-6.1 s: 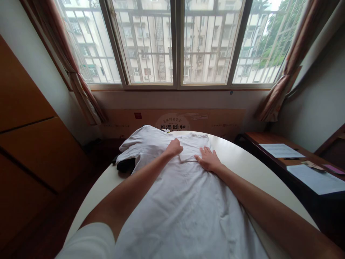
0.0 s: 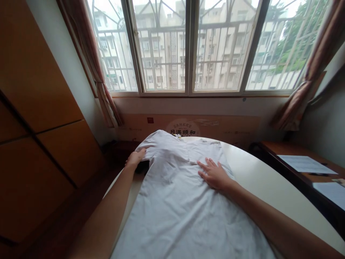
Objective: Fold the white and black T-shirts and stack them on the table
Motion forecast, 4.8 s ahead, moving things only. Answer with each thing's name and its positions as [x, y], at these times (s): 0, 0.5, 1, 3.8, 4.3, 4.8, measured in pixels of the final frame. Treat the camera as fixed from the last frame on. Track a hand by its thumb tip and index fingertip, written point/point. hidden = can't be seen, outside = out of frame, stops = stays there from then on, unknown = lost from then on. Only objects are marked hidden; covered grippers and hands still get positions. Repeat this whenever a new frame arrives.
white T-shirt: [186, 194] [184, 197] [182, 198] [208, 195] [206, 195] [207, 191]
right hand: [199, 172]/[198, 162] [199, 172]/[198, 162] [199, 172]/[198, 162] [216, 149]/[216, 146] [217, 150]/[216, 146] unknown

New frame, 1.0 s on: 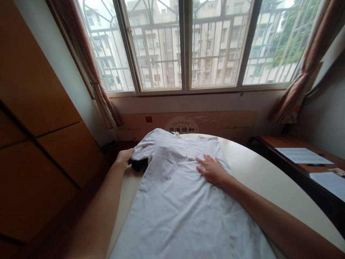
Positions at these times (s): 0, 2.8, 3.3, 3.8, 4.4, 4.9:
white T-shirt: [181, 193] [205, 188] [205, 189] [205, 186] stops
left hand: [136, 147]/[133, 149] outside [198, 150]/[201, 148] [189, 143]/[189, 139] [178, 133]/[177, 132] [198, 147]/[197, 144]
right hand: [197, 167]/[196, 158] [214, 145]/[214, 142] [214, 146]/[213, 142] unknown

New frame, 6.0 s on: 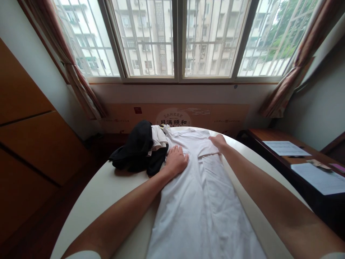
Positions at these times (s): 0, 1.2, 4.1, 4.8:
left hand: [187, 154]/[180, 147] [177, 138]/[176, 137] [188, 153]/[191, 152] unknown
right hand: [209, 138]/[212, 138] [219, 139]/[219, 137] [212, 136]/[209, 136] [203, 164]/[209, 164]

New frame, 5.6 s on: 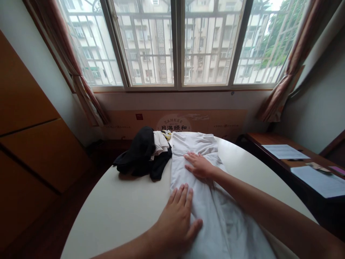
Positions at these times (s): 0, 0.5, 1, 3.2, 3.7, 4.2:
white T-shirt: [202, 189] [201, 187] [203, 185] [186, 180] [185, 181] [182, 178]
right hand: [186, 164]/[184, 154] [191, 145]/[191, 141] [209, 137]/[209, 136] [219, 249]/[233, 246] unknown

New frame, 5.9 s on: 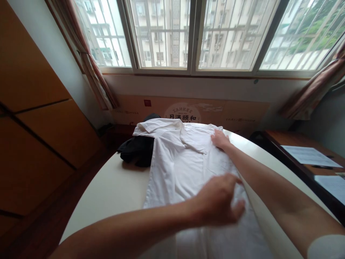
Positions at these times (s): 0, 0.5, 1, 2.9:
white T-shirt: [190, 178] [193, 178] [195, 179] [199, 179]
left hand: [243, 199]/[244, 179] [193, 142]/[191, 140] [195, 144]/[186, 139] unknown
right hand: [211, 134]/[213, 130] [220, 134]/[224, 133] [226, 133]/[230, 130] [217, 135]/[222, 132]

